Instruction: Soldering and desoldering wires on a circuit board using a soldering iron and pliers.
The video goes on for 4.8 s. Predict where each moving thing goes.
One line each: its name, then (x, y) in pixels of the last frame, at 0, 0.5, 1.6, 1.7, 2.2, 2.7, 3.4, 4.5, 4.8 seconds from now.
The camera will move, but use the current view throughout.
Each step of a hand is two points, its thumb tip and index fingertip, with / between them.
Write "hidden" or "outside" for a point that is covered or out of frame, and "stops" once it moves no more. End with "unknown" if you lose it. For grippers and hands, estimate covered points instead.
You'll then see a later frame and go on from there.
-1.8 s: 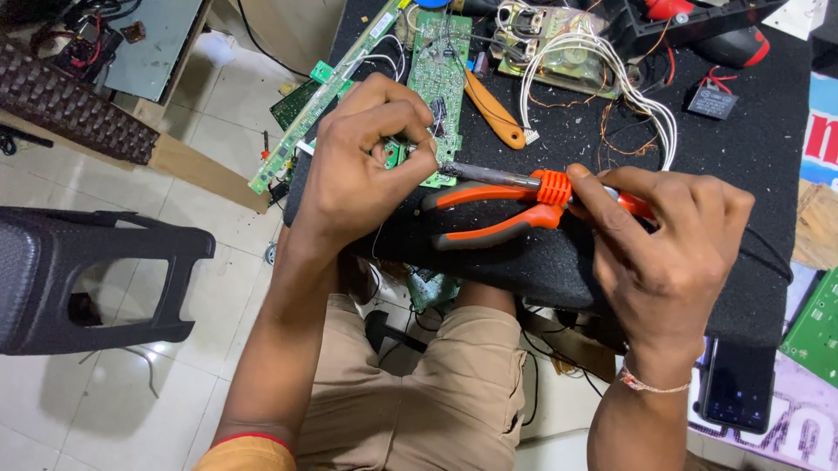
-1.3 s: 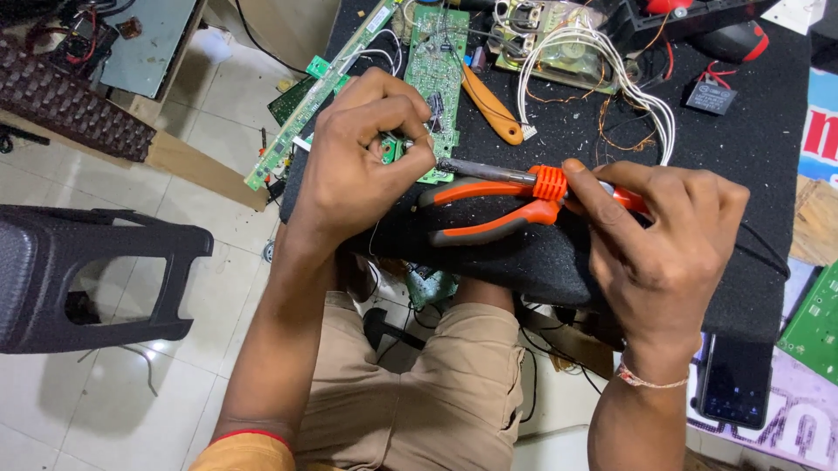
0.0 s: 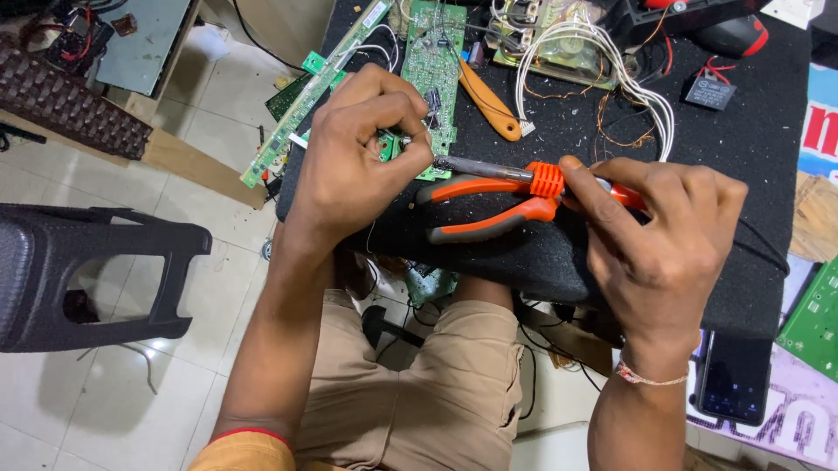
left hand: (413, 139)/(416, 152) (410, 138)/(422, 149) (425, 128)/(423, 146) (425, 129)/(425, 145) (425, 130)/(424, 144) (429, 119)/(431, 134) (430, 124)/(422, 144) stops

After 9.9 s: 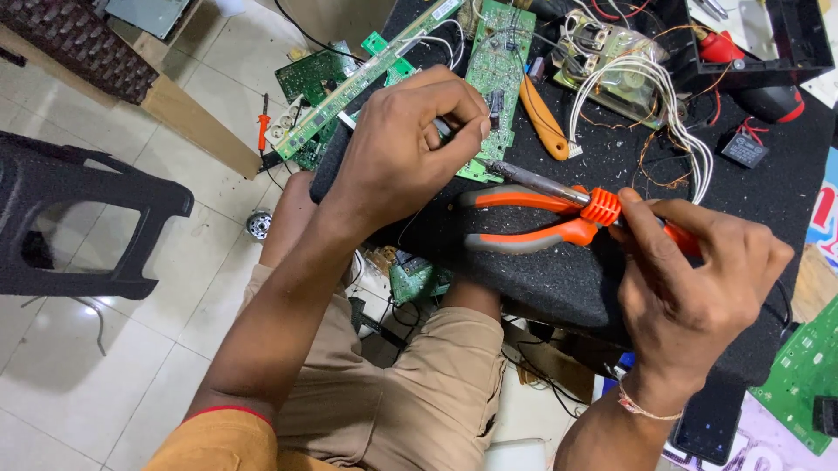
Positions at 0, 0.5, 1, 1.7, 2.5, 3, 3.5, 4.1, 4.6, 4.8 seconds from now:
orange-handled soldering iron: (601, 207) (598, 207) (611, 204) (634, 200) (639, 202) (650, 200) (651, 198) (651, 198) (638, 196) (635, 193)
left hand: (483, 120)/(473, 138) (482, 121)/(475, 141) (464, 81)/(465, 97) (474, 144)/(489, 137) (479, 137)/(486, 146) (483, 116)/(483, 126) (449, 78)/(433, 75) (406, 65)/(405, 28) (431, 149)/(445, 143) (429, 158)/(438, 151)
right hand: (637, 210)/(628, 192) (642, 214)/(627, 190) (644, 209)/(639, 190) (675, 216)/(668, 184) (681, 204)/(669, 189) (684, 204)/(680, 188) (674, 208)/(687, 186) (664, 212)/(689, 185) (653, 210)/(672, 182) (653, 208)/(669, 182)

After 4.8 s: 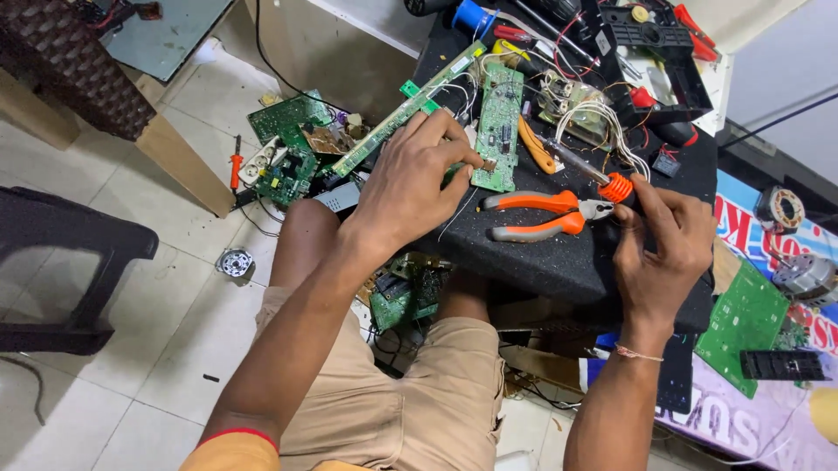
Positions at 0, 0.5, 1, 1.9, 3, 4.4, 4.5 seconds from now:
orange-handled soldering iron: (615, 188) (617, 186) (616, 184) (619, 183) (619, 192) (600, 201) (599, 203)
thin solder wire: hidden hidden hidden hidden (493, 118) (490, 153) (490, 153)
left hand: (469, 170)/(475, 164) (463, 162)/(471, 161) (462, 188)/(483, 171) (458, 133)/(464, 122) (488, 116)/(488, 111) (484, 149)/(484, 136) (485, 150)/(483, 139)
right hand: (627, 198)/(638, 178) (626, 196)/(638, 176) (626, 194)/(638, 173) (628, 192)/(640, 175) (629, 199)/(640, 180) (607, 208)/(621, 191) (606, 209)/(619, 192)

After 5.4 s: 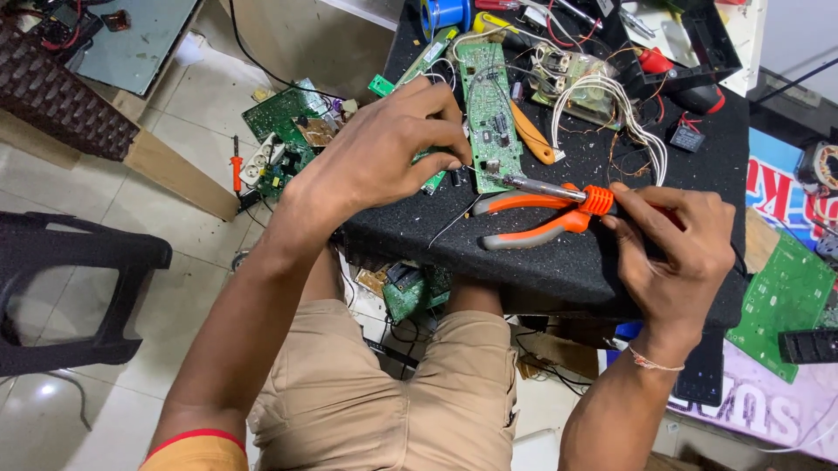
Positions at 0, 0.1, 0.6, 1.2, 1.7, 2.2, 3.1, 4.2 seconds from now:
orange-handled soldering iron: (597, 200) (595, 201) (594, 200) (645, 243) (571, 259) (616, 259) (592, 213) (587, 213)
orange and grey pliers: (554, 215) (554, 215) (554, 215) (554, 215) (549, 212) (599, 224) (574, 232) (574, 232)
right hand: (610, 206)/(616, 189) (610, 207)/(616, 188) (607, 206)/(614, 188) (633, 220)/(642, 195) (570, 242)/(558, 210) (633, 239)/(612, 223) (587, 223)/(601, 188) (589, 223)/(602, 186)

